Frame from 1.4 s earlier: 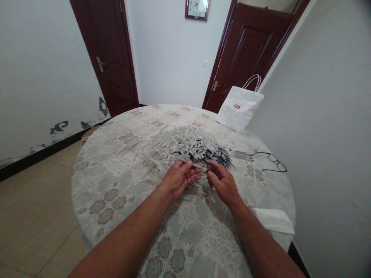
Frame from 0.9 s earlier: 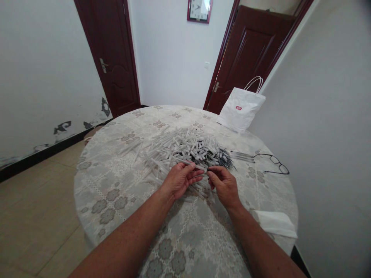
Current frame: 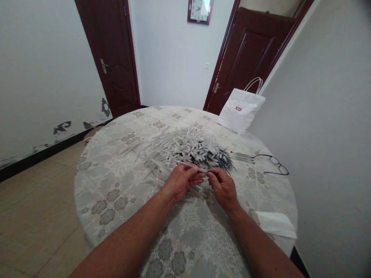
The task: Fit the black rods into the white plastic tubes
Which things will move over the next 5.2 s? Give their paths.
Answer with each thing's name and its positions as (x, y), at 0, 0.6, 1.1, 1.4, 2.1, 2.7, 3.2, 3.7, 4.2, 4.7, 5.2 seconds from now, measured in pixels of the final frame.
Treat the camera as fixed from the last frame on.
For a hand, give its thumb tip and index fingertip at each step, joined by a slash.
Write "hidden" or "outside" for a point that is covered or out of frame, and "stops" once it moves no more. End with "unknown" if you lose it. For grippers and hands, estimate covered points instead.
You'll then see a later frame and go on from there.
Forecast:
white plastic tube: (193, 167) (194, 168) (193, 168) (193, 169) (194, 168) (194, 169) (196, 168) (201, 167) (203, 166) (223, 162) (229, 163)
left hand: (200, 168)/(196, 169) (202, 171)/(199, 171) (202, 170)/(198, 170) (201, 169)/(199, 171) (202, 170)/(199, 171) (201, 169)/(198, 170) (202, 170)/(199, 170) (195, 163)/(192, 162) (195, 162)/(195, 161) (195, 174)/(198, 171) (206, 197)/(203, 197)
right hand: (210, 174)/(208, 175) (211, 176)/(210, 184) (211, 176)/(210, 185) (210, 178)/(208, 180) (211, 178)/(209, 179) (211, 178)/(209, 178) (211, 177)/(209, 179) (221, 169)/(217, 181) (222, 168)/(217, 174) (240, 165)/(237, 164) (247, 163)/(243, 163)

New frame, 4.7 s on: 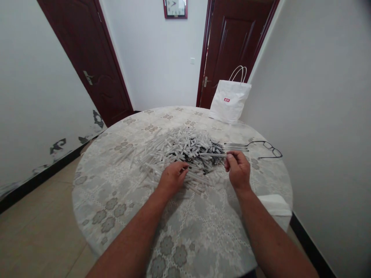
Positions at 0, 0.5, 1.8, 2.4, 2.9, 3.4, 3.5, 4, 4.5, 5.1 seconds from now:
white plastic tube: (213, 155) (218, 155) (206, 161) (201, 163) (195, 165) stops
left hand: (188, 171)/(190, 168) (202, 192)/(200, 192) (189, 164)/(189, 164) (190, 165)/(191, 164) (186, 163)/(187, 164) (184, 163)/(187, 166) (184, 163)/(187, 165) (186, 164)/(188, 164) (181, 161)/(184, 157) (186, 162)/(189, 163)
right hand: (229, 156)/(227, 155) (235, 153)/(232, 153) (224, 158)/(221, 158) (217, 162)/(215, 160) (209, 167)/(208, 167) (207, 167)/(207, 168) (207, 167)/(206, 167) (208, 164)/(208, 168) (208, 162)/(207, 171) (208, 168)/(205, 166)

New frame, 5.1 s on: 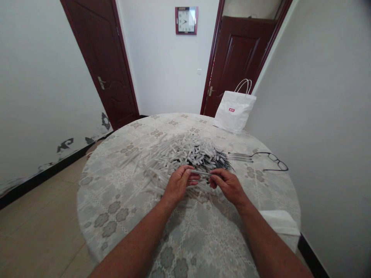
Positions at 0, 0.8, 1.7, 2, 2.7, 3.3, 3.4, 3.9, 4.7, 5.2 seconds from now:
white plastic tube: (201, 173) (203, 176) (205, 177) (202, 175) (203, 174) (242, 153) (244, 153) (236, 159) (237, 159) (242, 162)
left hand: (192, 169)/(194, 170) (197, 174)/(199, 175) (199, 177)/(201, 177) (198, 176)/(199, 176) (200, 177)/(198, 173) (198, 183)/(200, 181) (197, 183)/(199, 182) (196, 185)/(198, 183) (193, 187)/(199, 186) (192, 186)/(193, 185)
right hand: (213, 176)/(210, 175) (213, 174)/(212, 178) (215, 177)/(212, 177) (211, 178)/(206, 175) (206, 177)/(203, 175) (249, 156)/(246, 155) (256, 157)/(254, 156) (243, 161)/(241, 160) (246, 159)/(243, 160) (231, 173)/(227, 172)

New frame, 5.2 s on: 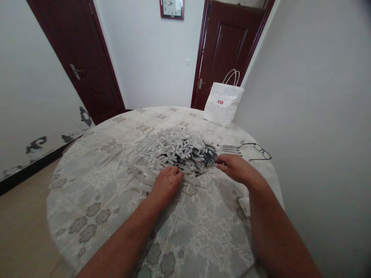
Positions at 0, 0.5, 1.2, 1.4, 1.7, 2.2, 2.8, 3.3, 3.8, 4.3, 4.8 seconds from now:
white plastic tube: hidden hidden (181, 164) (179, 172) (175, 165) (177, 164) (186, 172) (178, 166) (167, 159) (164, 158) (162, 157)
thin black rod: hidden hidden hidden hidden (217, 159) (204, 172) (195, 175) (193, 175) (200, 175) stops
left hand: (180, 181)/(182, 180) (181, 181)/(183, 183) (182, 169)/(182, 164) (181, 168)/(183, 166) (180, 168)/(179, 160) (181, 167)/(184, 168) (190, 175)/(194, 177) (173, 160)/(178, 159) (161, 155)/(164, 156) (157, 155)/(161, 156) (158, 155)/(160, 156)
right hand: (218, 165)/(215, 165) (215, 163)/(212, 161) (218, 162)/(218, 161) (216, 162)/(216, 160) (219, 161)/(217, 161) (216, 163)/(213, 163) (199, 168)/(195, 167) (192, 170)/(191, 167) (207, 162)/(204, 164) stops

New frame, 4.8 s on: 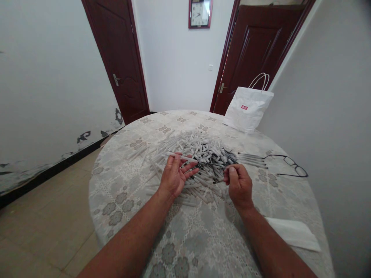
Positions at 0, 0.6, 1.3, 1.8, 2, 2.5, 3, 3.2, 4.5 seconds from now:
white plastic tube: (183, 158) (198, 169) (195, 164) (194, 165) (195, 165) (198, 166) (196, 166) (196, 166) (198, 169)
thin black rod: (220, 181) (212, 180) (216, 173) (215, 171) (213, 168) (212, 169) (211, 170) (212, 170) (214, 173)
left hand: (180, 155)/(181, 156) (199, 168)/(197, 168) (191, 162)/(189, 165) (192, 163)/(191, 165) (194, 164)/(192, 165) (195, 164)/(192, 165) (196, 164)/(194, 165) (197, 164)/(194, 165) (200, 167)/(197, 168)
right hand: (231, 168)/(227, 170) (213, 178)/(213, 179) (216, 183)/(217, 183) (218, 175)/(217, 174) (218, 172)/(215, 167) (214, 173)/(215, 171) (213, 174)/(213, 172) (213, 175)/(214, 172) (217, 175)/(213, 178)

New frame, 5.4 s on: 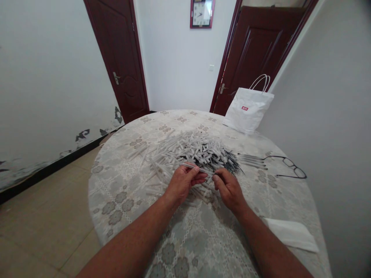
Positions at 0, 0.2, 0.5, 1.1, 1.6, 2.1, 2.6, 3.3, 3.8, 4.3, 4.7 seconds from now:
white plastic tube: (198, 169) (199, 169) (199, 170) (199, 170) (200, 170) (200, 170) (203, 170) (218, 164) (216, 165) (210, 166) (206, 168)
left hand: (200, 167)/(197, 168) (200, 168)/(198, 168) (201, 168)/(197, 169) (200, 168)/(197, 169) (202, 168)/(198, 171) (204, 169)/(200, 173) (207, 171)/(203, 173) (203, 189)/(204, 191) (200, 166)/(200, 168) (196, 163)/(191, 162) (192, 163)/(187, 160)
right hand: (215, 177)/(214, 179) (217, 175)/(216, 186) (215, 176)/(214, 180) (215, 177)/(215, 180) (216, 177)/(215, 181) (220, 173)/(218, 185) (224, 169)/(219, 182) (233, 165)/(231, 166) (235, 167)/(232, 166) (228, 169)/(227, 168) (222, 172)/(220, 171)

